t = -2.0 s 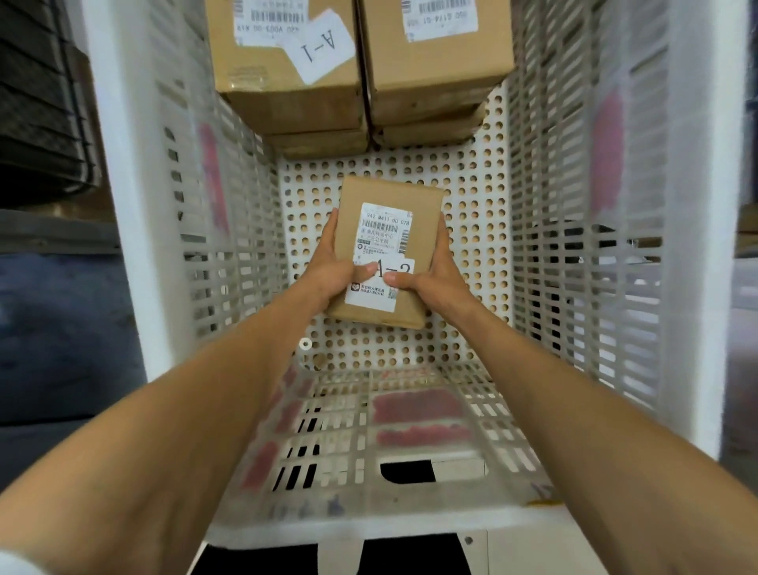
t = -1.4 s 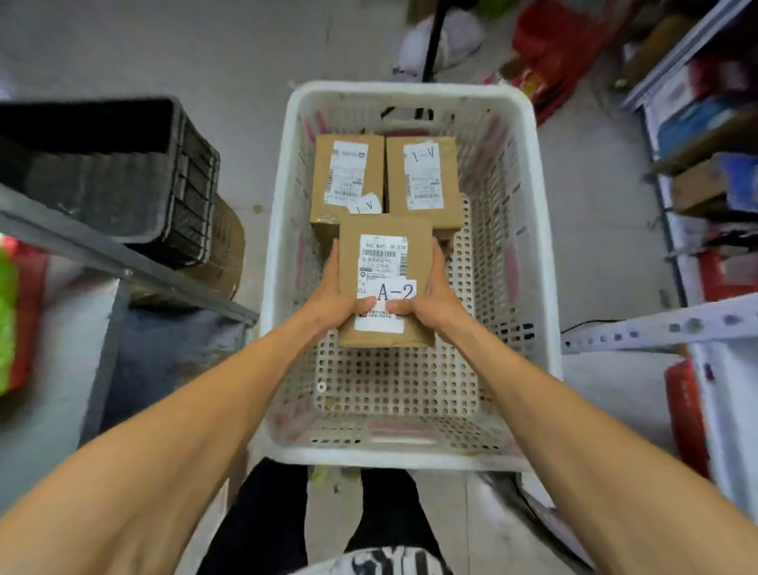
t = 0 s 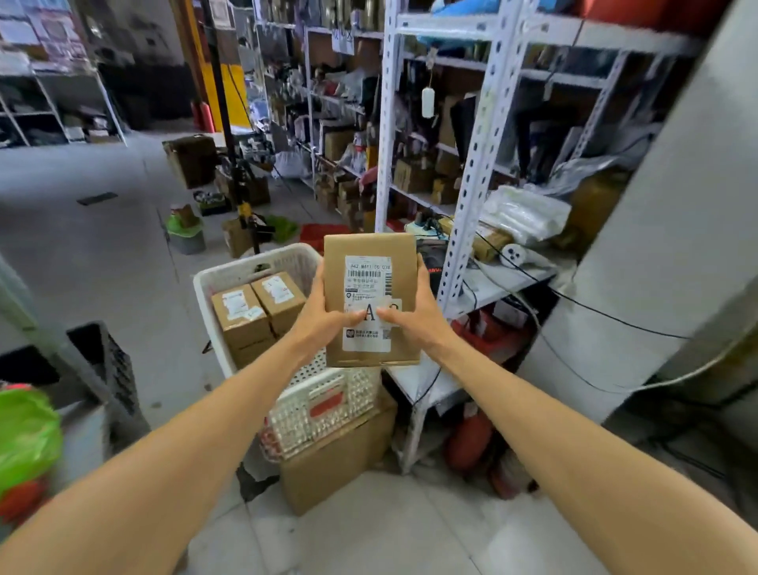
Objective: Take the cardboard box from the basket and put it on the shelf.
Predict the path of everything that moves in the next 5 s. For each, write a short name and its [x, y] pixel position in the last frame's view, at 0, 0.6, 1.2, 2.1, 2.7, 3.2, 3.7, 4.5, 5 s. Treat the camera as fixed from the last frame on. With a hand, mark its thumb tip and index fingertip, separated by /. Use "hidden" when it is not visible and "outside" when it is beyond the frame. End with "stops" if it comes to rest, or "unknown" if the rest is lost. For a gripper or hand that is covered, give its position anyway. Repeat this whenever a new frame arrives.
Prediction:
cardboard box labeled A-2: [371, 300] [693, 363] outside hidden hidden hidden hidden hidden hidden
left hand: [366, 317]/[329, 256] [665, 369]/[643, 280] outside unknown
right hand: [377, 312]/[415, 258] [692, 393]/outside outside unknown

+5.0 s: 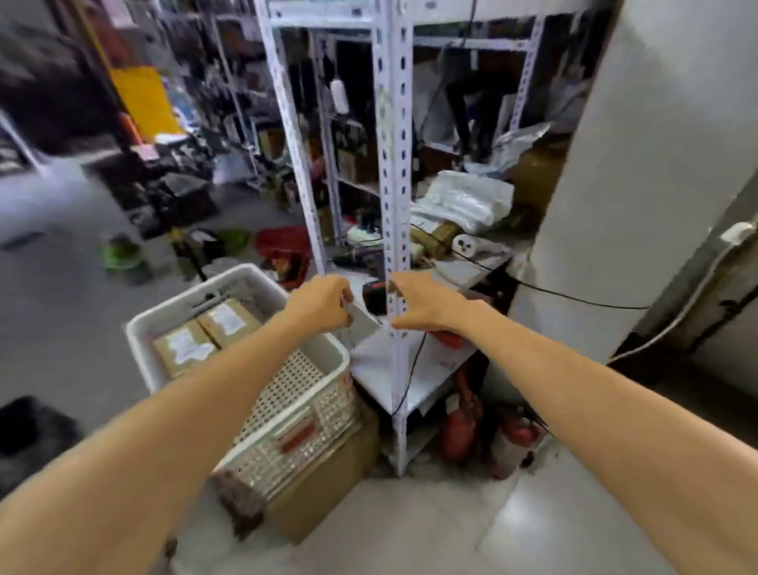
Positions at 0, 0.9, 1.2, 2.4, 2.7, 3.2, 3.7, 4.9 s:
taped cardboard box labeled A-1: hidden [227, 323] [227, 323] [248, 325] [240, 322] [212, 287] [206, 274] [558, 340]
left hand: [351, 319]/[351, 300] [198, 336]/[193, 328] [196, 323]/[192, 315] [247, 338]/[224, 328] [236, 336]/[214, 319] [215, 308]/[181, 282] [209, 303]/[158, 257] [536, 379]/[511, 277]
right hand: [392, 321]/[398, 299] [234, 308]/[226, 295] [223, 306]/[218, 295] [248, 335]/[264, 314] [240, 334]/[257, 311] [213, 302]/[229, 273] [221, 299]/[235, 250] [551, 382]/[633, 313]

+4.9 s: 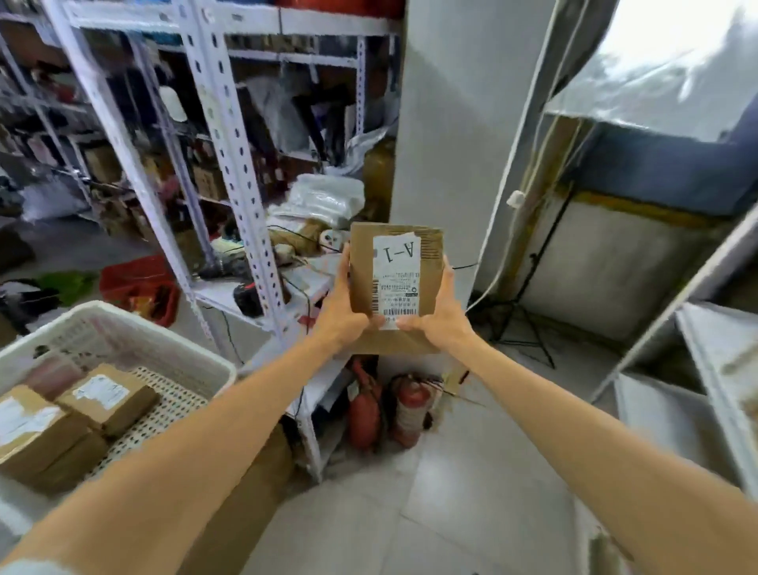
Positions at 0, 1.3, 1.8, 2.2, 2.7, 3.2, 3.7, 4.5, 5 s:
taped cardboard box labeled A-1: [396, 288] outside outside outside [673, 310] [649, 305] [669, 298] outside outside
left hand: [385, 322]/[351, 246] [757, 246]/outside outside [757, 276]/outside [651, 307]/[680, 293] [629, 305]/[653, 289] [648, 299]/[676, 281] outside outside
right hand: [397, 322]/[441, 256] outside outside outside [660, 319]/[739, 341] [634, 312]/[707, 326] [657, 308]/[735, 324] outside outside

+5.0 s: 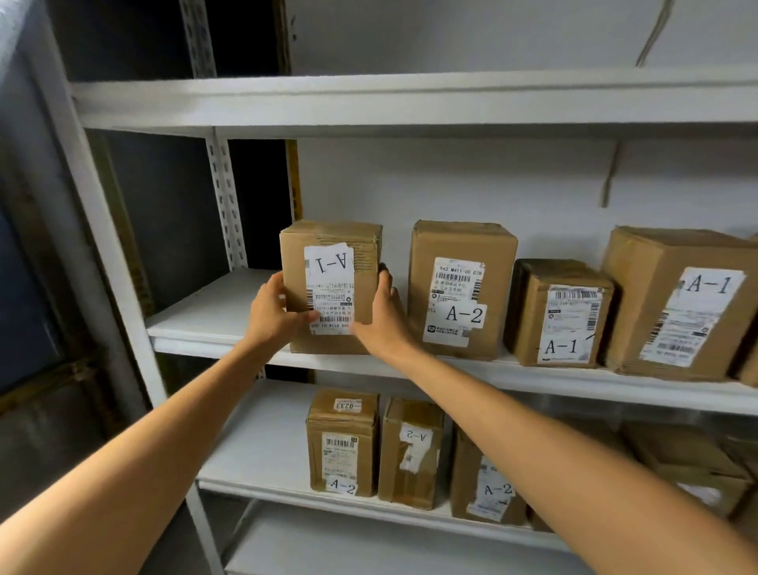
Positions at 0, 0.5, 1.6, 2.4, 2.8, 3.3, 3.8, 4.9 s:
taped cardboard box labeled A-1: [332, 288] [351, 282] [372, 285] stops
left hand: [319, 316]/[300, 282] [336, 308]/[319, 288] [355, 375]/[329, 340] unknown
right hand: [350, 320]/[383, 265] [368, 331]/[401, 273] [392, 375]/[381, 352] unknown

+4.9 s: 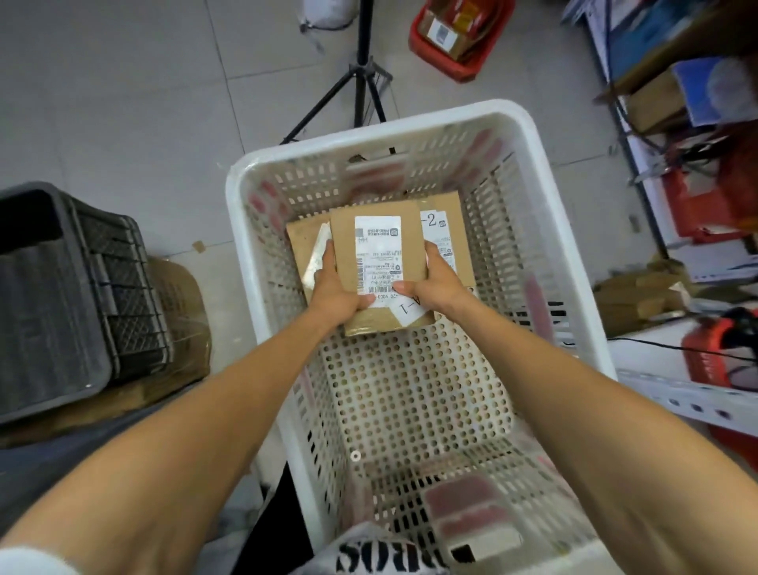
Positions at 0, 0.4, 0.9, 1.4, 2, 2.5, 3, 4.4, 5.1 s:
cardboard box with tilted A-1 tag: [380, 266] [403, 276] outside hidden outside outside hidden hidden hidden
left hand: [384, 303]/[330, 242] [400, 335]/[322, 243] outside/[595, 390] unknown
right hand: [391, 287]/[413, 244] [425, 311]/[439, 229] outside unknown

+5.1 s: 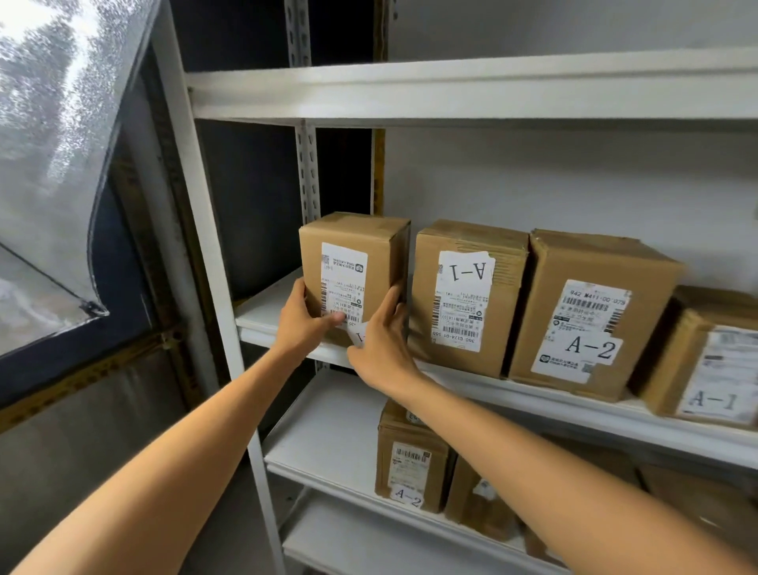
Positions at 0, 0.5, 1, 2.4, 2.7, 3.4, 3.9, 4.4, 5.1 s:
left hand: [345, 315]/[323, 289] [342, 360]/[315, 324] outside unknown
right hand: [353, 348]/[398, 280] [373, 373]/[388, 313] outside unknown

